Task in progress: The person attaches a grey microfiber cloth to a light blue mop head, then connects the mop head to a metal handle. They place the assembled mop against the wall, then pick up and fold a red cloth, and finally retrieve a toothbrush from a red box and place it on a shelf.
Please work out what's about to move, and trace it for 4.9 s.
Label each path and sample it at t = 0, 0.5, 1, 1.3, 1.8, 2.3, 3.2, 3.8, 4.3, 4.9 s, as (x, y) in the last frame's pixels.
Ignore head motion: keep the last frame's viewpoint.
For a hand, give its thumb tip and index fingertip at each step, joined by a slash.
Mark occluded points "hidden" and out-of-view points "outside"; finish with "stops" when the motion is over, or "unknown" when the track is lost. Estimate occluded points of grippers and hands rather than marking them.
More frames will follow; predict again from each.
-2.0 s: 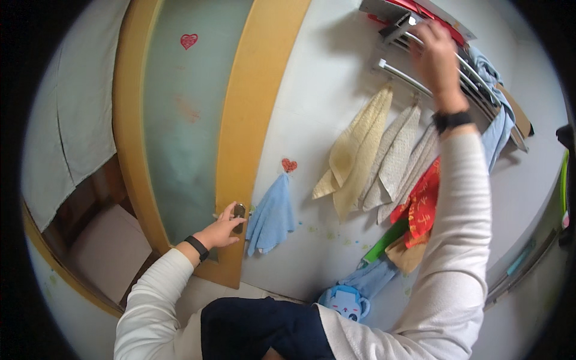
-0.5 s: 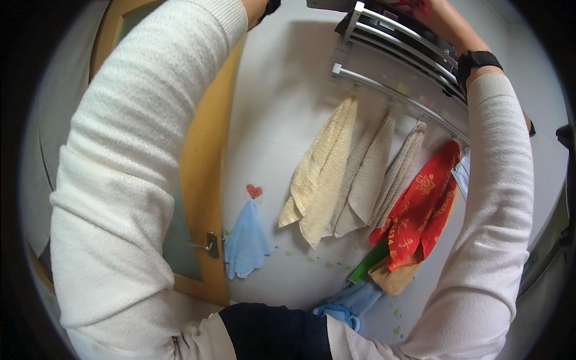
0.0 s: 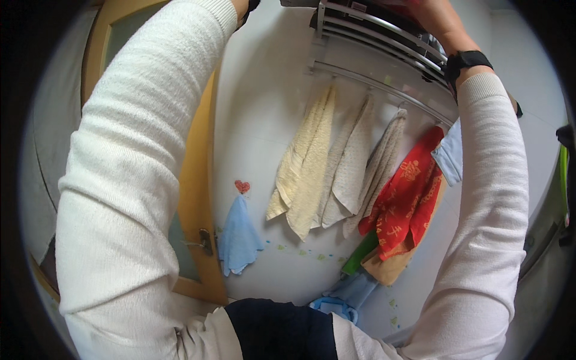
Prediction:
red cardboard box: (396, 3) (462, 21) (483, 47) (371, 116) (226, 213) (223, 216) (219, 225) (230, 221) (231, 217) (218, 223)
left hand: outside (312, 3)/outside (293, 19)/outside (239, 64)/(260, 44) (190, 214)/(205, 210) (186, 215)/(199, 216) (183, 227)/(191, 225) (204, 237)/(204, 228) (207, 235)/(206, 227) (190, 242)/(191, 232)
right hand: outside (481, 1)/outside (489, 68)/(498, 66) (381, 155)/(396, 142) (256, 233)/(252, 221) (253, 236)/(251, 219) (246, 220)/(248, 213) (253, 206)/(248, 204) (254, 232)/(249, 223) (244, 225)/(243, 222)

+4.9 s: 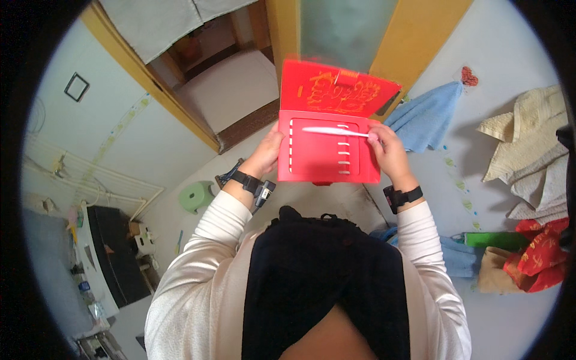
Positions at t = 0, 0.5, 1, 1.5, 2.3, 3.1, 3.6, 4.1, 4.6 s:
red cardboard box: (332, 124) (272, 139) (255, 106) (227, 88) (246, 81) (217, 98) hidden hidden hidden
pink toothbrush: (339, 132) (350, 141) (315, 103) (280, 92) (276, 98) (190, 155) (173, 199) (144, 208) (116, 217)
left hand: (286, 132)/(294, 117) (235, 147)/(237, 137) (224, 123)/(227, 114) (198, 107)/(207, 102) (177, 139)/(176, 144) (194, 172)/(197, 174) (188, 210)/(189, 209) (162, 217)/(162, 217) (127, 228)/(130, 227)
right hand: (370, 139)/(372, 134) (378, 114)/(368, 109) (314, 78)/(307, 80) (268, 76)/(267, 83) (268, 83)/(273, 88) (178, 149)/(178, 150) (166, 199)/(168, 201) (148, 212)/(150, 214) (111, 212)/(116, 213)

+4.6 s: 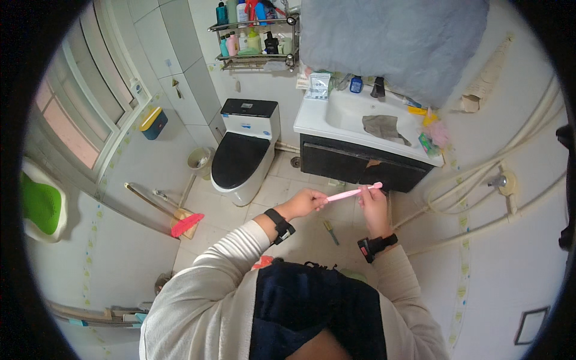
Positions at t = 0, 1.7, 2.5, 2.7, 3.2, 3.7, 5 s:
pink toothbrush: (349, 193) (292, 35) (289, 39) (284, 44) (283, 41) (283, 41) hidden
left hand: (326, 201)/(329, 203) (234, 164)/(233, 164) (246, 158)/(246, 158) (246, 162)/(246, 162) (222, 177)/(219, 176) (193, 261)/(186, 266) (279, 331)/(275, 333)
right hand: (364, 188)/(359, 195) (286, 38)/(290, 41) (284, 44)/(285, 46) (282, 49)/(283, 51) (276, 67)/(277, 63) (293, 99)/(291, 98) (271, 246)/(272, 245)

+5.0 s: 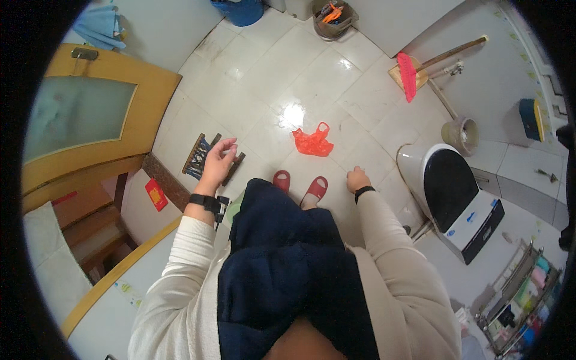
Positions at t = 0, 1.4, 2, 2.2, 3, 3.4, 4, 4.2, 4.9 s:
red plastic bag: (313, 141) (302, 132) (367, 94) (379, 105) (397, 66) (383, 69) (364, 71) (359, 74) (360, 83)
left hand: (235, 149)/(236, 141) (291, 131)/(284, 128) (360, 117)/(371, 102) (375, 113)/(394, 109) (397, 52)/(406, 11) (394, 65)/(401, 57) (389, 66)/(386, 57) (386, 68)/(381, 60) (384, 76)/(380, 66)
right hand: (350, 178)/(350, 178) (315, 147)/(314, 131) (381, 139)/(398, 119) (399, 127)/(417, 109) (423, 63)/(425, 48) (416, 65)/(417, 52) (451, 96)/(449, 92) (449, 88)/(446, 86) (441, 81)/(439, 80)

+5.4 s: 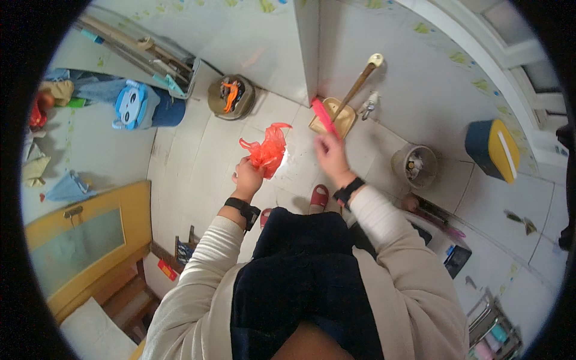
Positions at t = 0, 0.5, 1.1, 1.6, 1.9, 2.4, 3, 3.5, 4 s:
red plastic bag: (267, 150) (328, 149) (376, 150) (396, 159) (397, 173) (424, 175) (430, 167) (418, 165) hidden
left hand: (265, 170)/(263, 160) (322, 155)/(329, 138) (368, 148)/(371, 143) (397, 159)/(402, 155) (389, 172)/(400, 172) (377, 161)/(382, 147) (330, 132)/(330, 122) (271, 133)/(271, 120) (164, 225)/(160, 218)
right hand: (320, 144)/(318, 138) (329, 165)/(330, 140) (386, 165)/(398, 157) (395, 178)/(399, 171) (400, 182)/(403, 176) (423, 180)/(425, 177) (424, 180)/(429, 181) (410, 171)/(409, 170) (347, 134)/(347, 136)

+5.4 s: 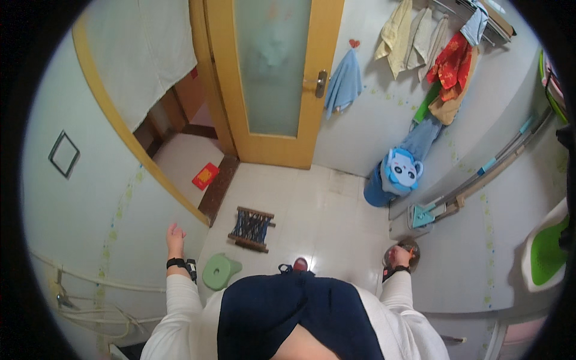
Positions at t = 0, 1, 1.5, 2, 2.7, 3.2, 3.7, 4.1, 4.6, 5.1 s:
left hand: (180, 228)/(176, 223) (215, 152)/(212, 149) (259, 117)/(257, 114) (271, 111)/(269, 107) (262, 119)/(259, 117) (265, 125)/(262, 121) (191, 206)/(182, 205) (184, 313)/(175, 318) outside outside
right hand: (395, 246)/(393, 248) (407, 238)/(403, 238) (402, 221)/(398, 222) (402, 244)/(402, 245) (408, 217)/(404, 218) (404, 228)/(407, 227) (348, 154)/(346, 156) (294, 154)/(294, 156) (193, 190)/(191, 191) (130, 243)/(131, 244)

